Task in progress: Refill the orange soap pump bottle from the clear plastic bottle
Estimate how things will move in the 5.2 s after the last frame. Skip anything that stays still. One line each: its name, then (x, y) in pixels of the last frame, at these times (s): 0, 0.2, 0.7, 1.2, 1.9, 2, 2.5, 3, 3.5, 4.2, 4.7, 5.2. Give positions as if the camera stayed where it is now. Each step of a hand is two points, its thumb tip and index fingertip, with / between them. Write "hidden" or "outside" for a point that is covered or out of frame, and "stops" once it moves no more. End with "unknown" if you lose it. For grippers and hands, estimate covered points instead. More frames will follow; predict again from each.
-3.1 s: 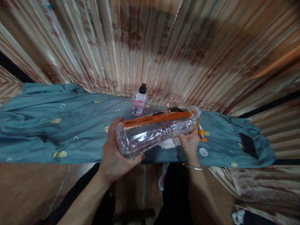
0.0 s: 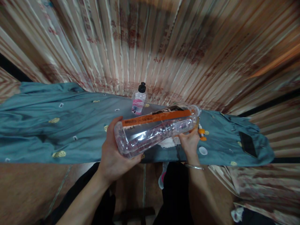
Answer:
left hand: (139, 149)/(123, 119) (140, 148)/(123, 119) (140, 148)/(123, 119) (140, 149)/(122, 119) (142, 149)/(124, 118) (142, 149)/(124, 117) (144, 148)/(126, 118) (146, 147)/(128, 118) (144, 148)/(127, 118) (140, 148)/(124, 120) stops

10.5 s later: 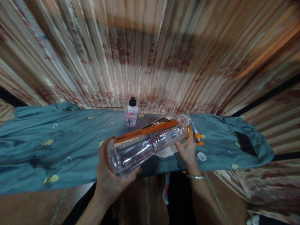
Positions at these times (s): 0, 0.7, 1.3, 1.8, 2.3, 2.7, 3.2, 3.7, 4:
left hand: (134, 162)/(112, 139) (135, 161)/(113, 139) (139, 161)/(117, 139) (138, 162)/(117, 139) (138, 161)/(117, 138) (141, 160)/(116, 138) (141, 160)/(118, 142) stops

